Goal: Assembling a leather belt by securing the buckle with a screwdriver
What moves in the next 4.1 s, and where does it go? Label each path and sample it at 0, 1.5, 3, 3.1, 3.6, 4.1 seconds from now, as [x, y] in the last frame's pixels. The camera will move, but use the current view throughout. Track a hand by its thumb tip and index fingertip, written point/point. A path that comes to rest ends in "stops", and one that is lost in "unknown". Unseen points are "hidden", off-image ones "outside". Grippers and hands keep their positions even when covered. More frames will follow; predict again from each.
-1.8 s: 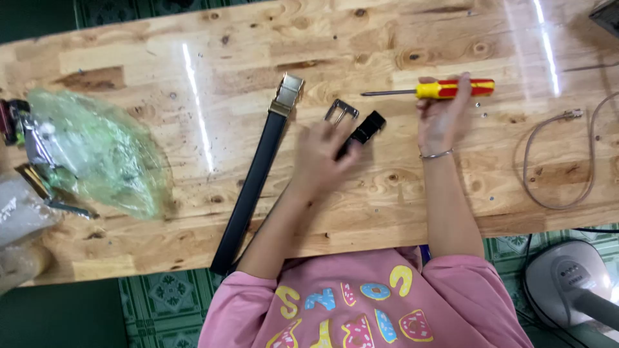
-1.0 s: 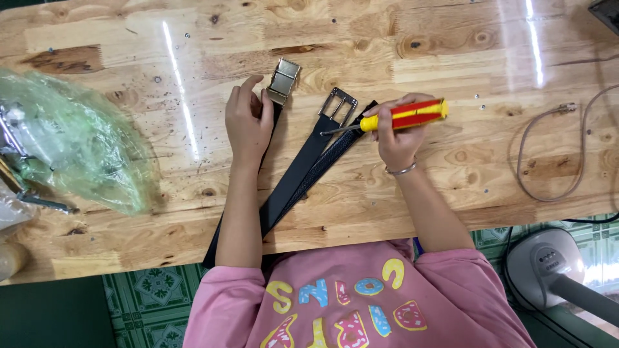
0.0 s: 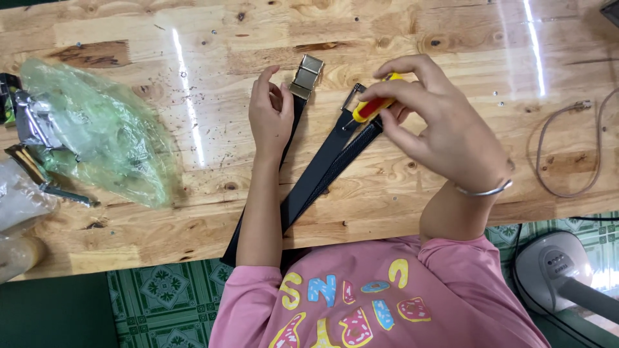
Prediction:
red and yellow screwdriver: [373, 103] [383, 101] [377, 108] [374, 101] [377, 87] [383, 96]
left hand: [282, 87]/[280, 69] [344, 136]/[346, 123] [344, 131]/[347, 121] stops
right hand: [384, 111]/[361, 97] [356, 111]/[356, 98] [379, 118]/[357, 106] [383, 113]/[359, 95] [365, 92]/[364, 62] [374, 101]/[362, 82]

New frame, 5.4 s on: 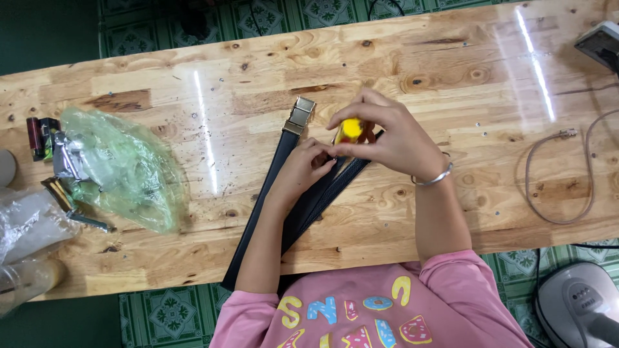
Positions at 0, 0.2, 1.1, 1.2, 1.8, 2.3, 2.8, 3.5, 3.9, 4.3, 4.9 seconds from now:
red and yellow screwdriver: [348, 132] [344, 142] [342, 135] [342, 139] [349, 138] [343, 135] [347, 135] [344, 141] [352, 130] [343, 136] [345, 146]
right hand: [332, 148]/[332, 123] [334, 156]/[325, 132] [328, 150]/[325, 125] [333, 148]/[330, 126] [342, 149]/[329, 118] [334, 146]/[325, 116] [341, 146]/[333, 123] [353, 154]/[326, 103] [343, 137]/[341, 103] [343, 142]/[328, 107] [347, 162]/[327, 122]

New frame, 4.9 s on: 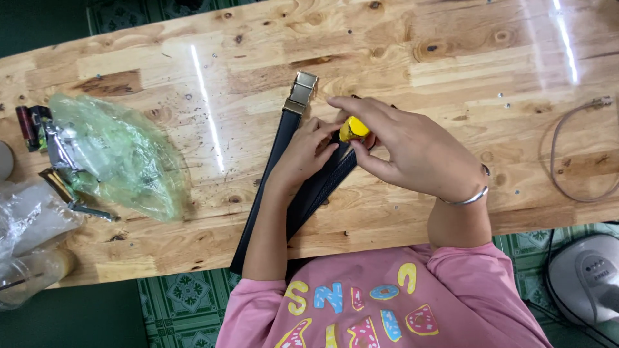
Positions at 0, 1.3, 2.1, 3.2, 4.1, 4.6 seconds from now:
red and yellow screwdriver: [353, 130] [352, 123] [356, 115] [350, 117] [354, 130] [354, 123]
left hand: [336, 147]/[345, 125] [340, 130]/[347, 121] [342, 130]/[348, 126] [342, 131]/[348, 127] [270, 97]/[280, 83] [269, 91]/[269, 77]
right hand: [355, 147]/[332, 102] [350, 138]/[332, 104] [357, 131]/[339, 94] [335, 127]/[331, 96] [360, 145]/[340, 118] [351, 135]/[345, 92]

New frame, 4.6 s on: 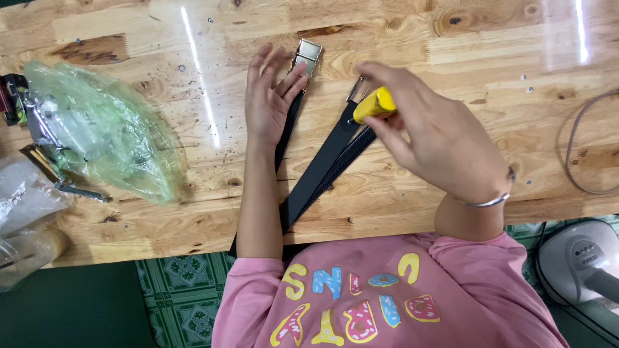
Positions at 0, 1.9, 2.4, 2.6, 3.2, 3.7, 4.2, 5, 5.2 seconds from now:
red and yellow screwdriver: [373, 105] [383, 114] [367, 125] [380, 109] [380, 117] [376, 125] [378, 115] stops
left hand: [272, 64]/[271, 47] outside/[437, 331] outside/[475, 332] [453, 337]/[480, 320] [470, 340]/[480, 318] [460, 336]/[457, 318] [467, 327]/[458, 319] [470, 321]/[461, 311] [459, 314]/[458, 314]
right hand: [368, 120]/[366, 69] [388, 123]/[367, 70] [378, 135]/[345, 91] [376, 118]/[366, 80] [377, 133]/[360, 87] [372, 141]/[358, 112] [387, 134]/[361, 100] [388, 124]/[365, 74] [386, 125]/[364, 78]

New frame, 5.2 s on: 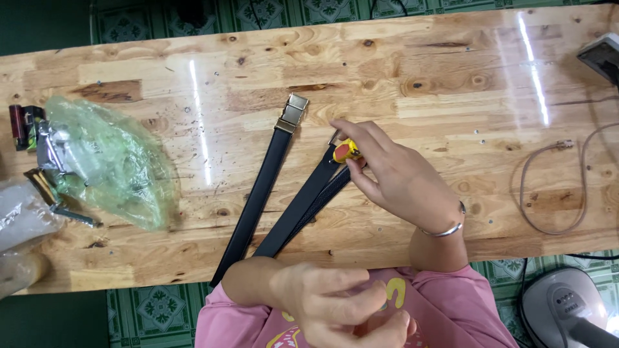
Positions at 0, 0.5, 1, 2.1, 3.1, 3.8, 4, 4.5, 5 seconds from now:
left hand: [404, 318]/[404, 317] [406, 331]/[406, 325] [383, 316]/[395, 318] [400, 340]/[390, 316] [423, 334]/[384, 308] [414, 320]/[385, 307] [414, 317]/[387, 307] [413, 318]/[384, 311] [404, 334]/[380, 322]
right hand: [351, 162]/[333, 125] [346, 168]/[329, 135] [356, 166]/[333, 130] [348, 170]/[331, 145] [353, 162]/[342, 132] [348, 167]/[336, 137] [355, 170]/[334, 126] [348, 167]/[339, 131] [352, 171]/[331, 134]

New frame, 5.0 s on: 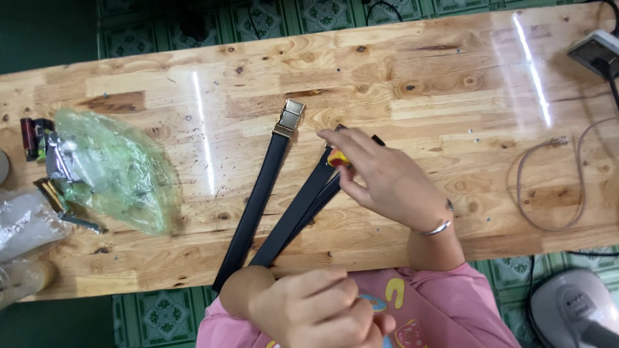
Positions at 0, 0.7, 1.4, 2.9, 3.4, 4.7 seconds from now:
left hand: [391, 322]/[369, 312] [254, 127]/[282, 136] [255, 122]/[254, 112] [254, 125]/[261, 120] [255, 125]/[261, 120] [291, 137]/[269, 129]
right hand: [343, 170]/[321, 136] [335, 160]/[318, 133] [322, 160]/[318, 136] [332, 160]/[325, 139] [330, 163]/[338, 146] [325, 160]/[338, 142]

